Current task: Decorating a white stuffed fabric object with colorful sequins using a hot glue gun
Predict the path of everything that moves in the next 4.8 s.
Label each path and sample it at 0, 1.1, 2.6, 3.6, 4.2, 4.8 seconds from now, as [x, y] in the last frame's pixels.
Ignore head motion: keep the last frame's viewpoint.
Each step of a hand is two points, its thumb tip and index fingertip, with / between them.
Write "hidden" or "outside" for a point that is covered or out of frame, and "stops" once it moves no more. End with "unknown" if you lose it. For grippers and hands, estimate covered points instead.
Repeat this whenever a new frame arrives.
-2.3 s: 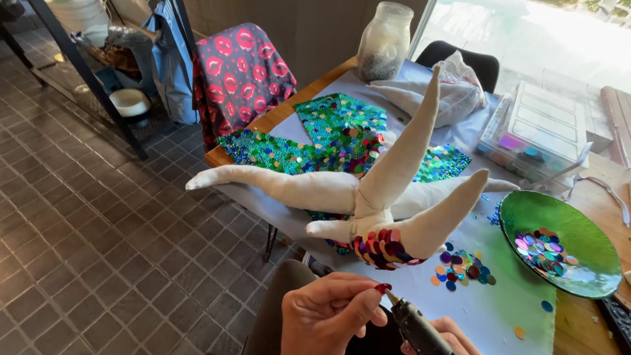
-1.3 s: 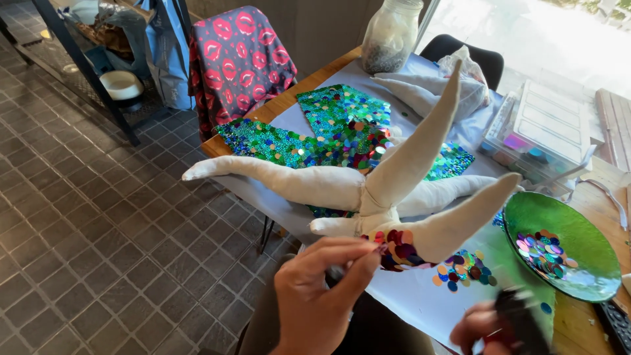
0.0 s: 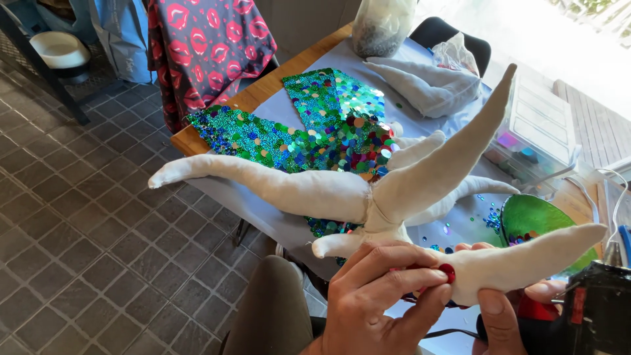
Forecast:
black hot glue gun: [595, 311] [611, 327] outside outside stops
left hand: [449, 280]/[447, 275] [394, 306]/[448, 283] [495, 295]/[487, 281] [460, 264]/[472, 263] [502, 317]/[488, 281] [499, 337]/[497, 292]
right hand: [484, 277]/[511, 261] [526, 314]/[546, 300] [581, 345]/[554, 341] [567, 346]/[559, 349] [563, 346]/[556, 349] [560, 345]/[557, 348]

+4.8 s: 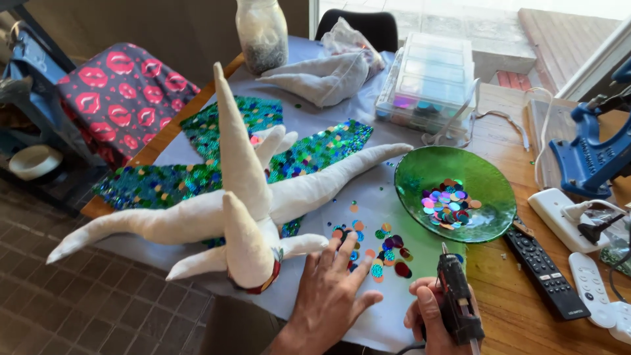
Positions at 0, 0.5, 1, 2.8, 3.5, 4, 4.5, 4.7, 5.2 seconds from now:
black hot glue gun: [457, 299] [420, 269] [429, 278] hidden [349, 328] [370, 284] [313, 271] [316, 270] [316, 266]
red sequin: hidden hidden hidden [246, 320] [264, 312] [217, 288] [219, 279] [220, 277] [225, 280]
left hand: [382, 298]/[370, 255] [385, 303]/[377, 258] [390, 295]/[369, 244] [204, 341]/[204, 325] [227, 330]/[242, 317] [171, 312]/[156, 321] [168, 304]/[157, 312] [169, 307]/[160, 306] [155, 332]/[152, 305]
right hand: [423, 288]/[429, 291] [397, 282]/[406, 251] [401, 286]/[411, 260] unknown

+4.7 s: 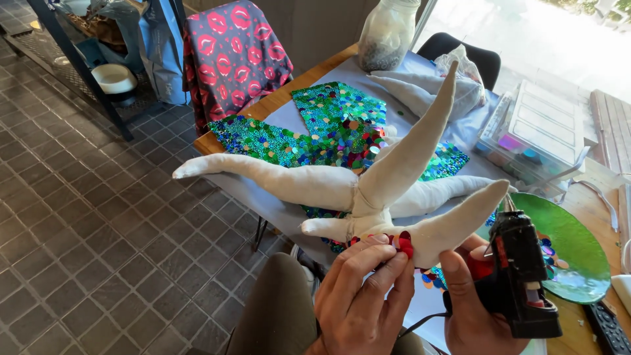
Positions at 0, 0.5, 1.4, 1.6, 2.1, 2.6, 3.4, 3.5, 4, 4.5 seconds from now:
black hot glue gun: [519, 273] [517, 269] [575, 302] [564, 315] [525, 309] [517, 311] [513, 323] [517, 337] outside [449, 351]
left hand: [411, 259]/[405, 255] [372, 275]/[392, 252] [383, 297]/[392, 294] [435, 322]/[434, 326] [442, 288]/[440, 258] [445, 296]/[445, 269] [423, 320]/[427, 321] [431, 331]/[437, 328] [393, 298]/[394, 290] [397, 297]/[396, 293]
right hand: [448, 257]/[477, 254] [448, 255]/[474, 254] [516, 282]/[515, 278] [524, 295]/[500, 292] [495, 297]/[492, 300] [489, 300]/[486, 301] [490, 316]/[479, 316] [498, 338]/[477, 325] outside outside

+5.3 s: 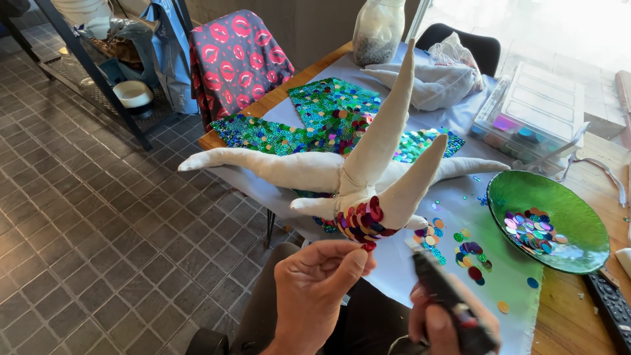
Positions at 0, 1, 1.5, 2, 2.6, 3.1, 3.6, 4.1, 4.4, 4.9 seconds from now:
black hot glue gun: [449, 301] [466, 220] [464, 217] [459, 218] [465, 225] [452, 230] [546, 277] [560, 299] stops
red sequin: [369, 246] [382, 225] [380, 222] [378, 225] hidden hidden hidden hidden hidden hidden
left hand: [362, 253]/[364, 250] [382, 225]/[379, 233] [379, 233]/[373, 225] [377, 228]/[363, 171] [380, 230]/[369, 172] [373, 217]/[372, 167] [402, 295]/[384, 288] [462, 258]/[463, 259] [420, 225]/[422, 224] [448, 236]/[449, 241]
right hand: [431, 300]/[413, 295] [414, 219]/[436, 218] [411, 215]/[439, 209] [405, 218]/[434, 214] [410, 224]/[438, 219] [384, 231]/[437, 215] [506, 259]/[501, 261] [527, 280]/[514, 282] [529, 281]/[512, 282] [529, 282]/[530, 287]

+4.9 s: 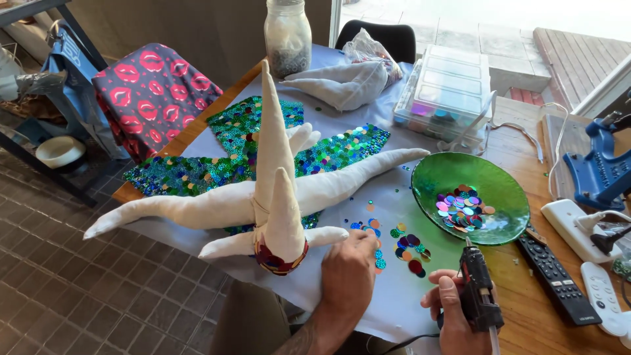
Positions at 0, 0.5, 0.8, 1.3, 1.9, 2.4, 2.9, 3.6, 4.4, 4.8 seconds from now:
black hot glue gun: [478, 289] [441, 313] [346, 351] [334, 352] [333, 347] [359, 337] [353, 261] [348, 255] stops
purple sequin: hidden [315, 321] [289, 320] [285, 318] [286, 312] [267, 313] [257, 289] [264, 285] [268, 277] [273, 274]
left hand: [373, 242]/[375, 247] [316, 326]/[313, 311] [286, 325]/[285, 324] [282, 329]/[283, 322] [282, 327]/[284, 317] [264, 325]/[262, 320] [261, 288]/[259, 303] [284, 286]/[269, 289] [252, 287]/[219, 274] [263, 276]/[221, 242]
right hand: [448, 275]/[453, 278] [435, 330]/[412, 317] outside outside [328, 350]/outside outside/[335, 346] [318, 267]/[317, 264] [292, 272]/[320, 232] [283, 277]/[315, 234] [285, 273]/[322, 239]

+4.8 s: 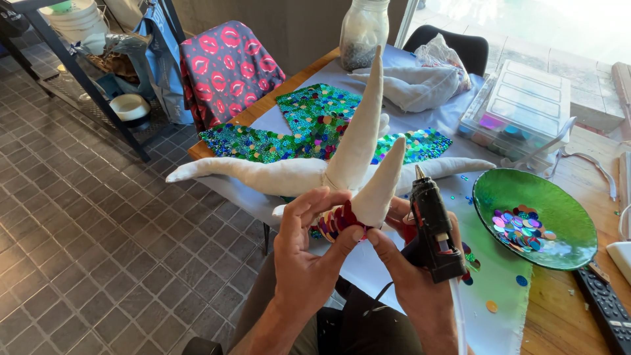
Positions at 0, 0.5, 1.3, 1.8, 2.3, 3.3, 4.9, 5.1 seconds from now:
black hot glue gun: [435, 228] [435, 230] [427, 224] [431, 228] [427, 230] [476, 261] [533, 322] [517, 323]
left hand: [359, 231]/[326, 193] [366, 230]/[331, 190] [352, 229]/[330, 179] [346, 231]/[332, 177] [348, 235]/[331, 178] [379, 235]/[353, 175] [244, 309]/[246, 290] [390, 326]/[393, 315]
right hand: [371, 236]/[410, 212] [377, 234]/[409, 213] [364, 234]/[401, 206] [370, 237]/[388, 211] [364, 238]/[403, 211] [448, 257]/[445, 253] [513, 322]/[489, 306] [497, 321]/[480, 311]

